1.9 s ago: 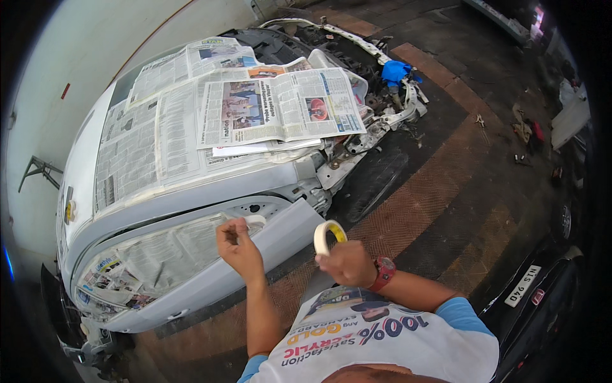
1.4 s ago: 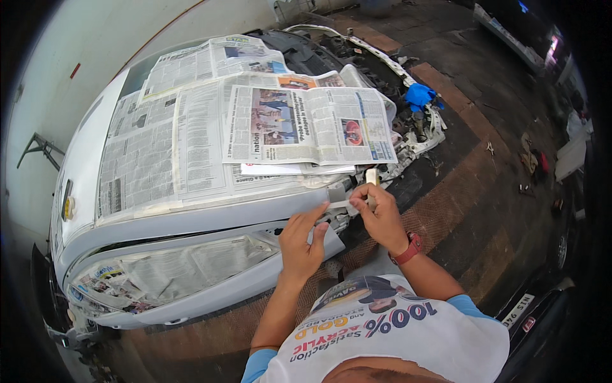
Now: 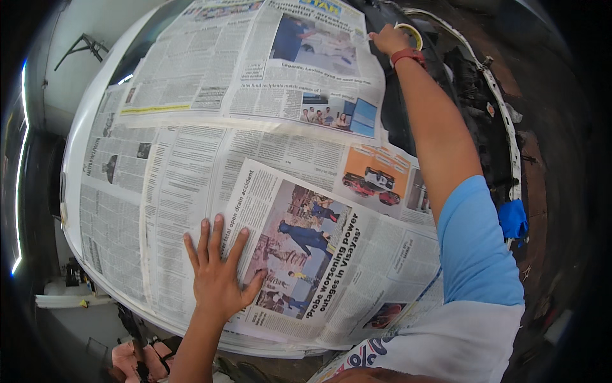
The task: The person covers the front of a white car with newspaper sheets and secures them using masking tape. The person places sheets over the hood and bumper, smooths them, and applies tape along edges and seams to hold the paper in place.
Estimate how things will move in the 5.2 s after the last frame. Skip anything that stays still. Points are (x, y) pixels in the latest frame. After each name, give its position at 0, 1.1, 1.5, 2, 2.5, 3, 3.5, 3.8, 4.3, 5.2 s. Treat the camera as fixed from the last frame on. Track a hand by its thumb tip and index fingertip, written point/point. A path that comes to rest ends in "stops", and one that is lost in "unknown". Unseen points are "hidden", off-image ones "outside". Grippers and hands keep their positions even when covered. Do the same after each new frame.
masking tape roll: (408, 37) (466, 199) (463, 298) (351, 331) (350, 336) (320, 382) outside outside outside hidden
newspaper sheet with 'Probe worsening power outages' headline: (330, 259) (330, 259) (330, 259) (339, 259) (339, 250) (338, 288) (340, 310) (348, 345) (382, 362) (539, 304)
left hand: (259, 272)/(242, 233) (257, 264)/(243, 224) (260, 248)/(243, 220) (270, 352)/(264, 344) (297, 372)/(298, 360) (296, 342)/(305, 328) (326, 376)/(331, 363) outside outside outside/(365, 370)
right hand: (368, 33)/(385, 31) (364, 48)/(354, 29) (428, 304)/(440, 285) (315, 337)/(318, 328) (320, 332)/(321, 327) (306, 377)/(314, 382) unknown

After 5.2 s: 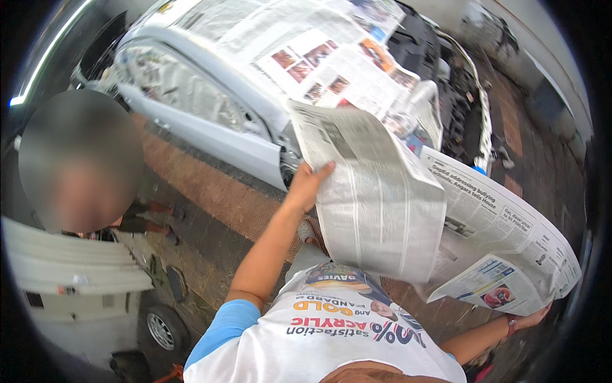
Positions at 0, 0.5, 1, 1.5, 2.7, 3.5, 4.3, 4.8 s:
masking tape roll: hidden hidden hidden hidden (547, 178) (476, 113) (478, 94) (479, 85)
newspaper sheet with 'Probe worsening power outages' headline: (497, 244) (484, 312) (501, 320) (503, 288) (490, 163) (453, 155) (461, 46) (432, 50)
newspaper sheet with 'LTO revokes license' headline: (373, 196) (349, 68) (341, 79) (360, 105) stops
left hand: (333, 160)/(333, 158) (282, 66)/(281, 63) (293, 64)/(291, 54) (355, 129)/(365, 111) (484, 138)/(490, 124) (451, 108)/(457, 89) outside (375, 16)/(395, 16)
right hand: (547, 301)/(551, 296) (515, 368)/(516, 367) (530, 349)/(530, 350) unknown

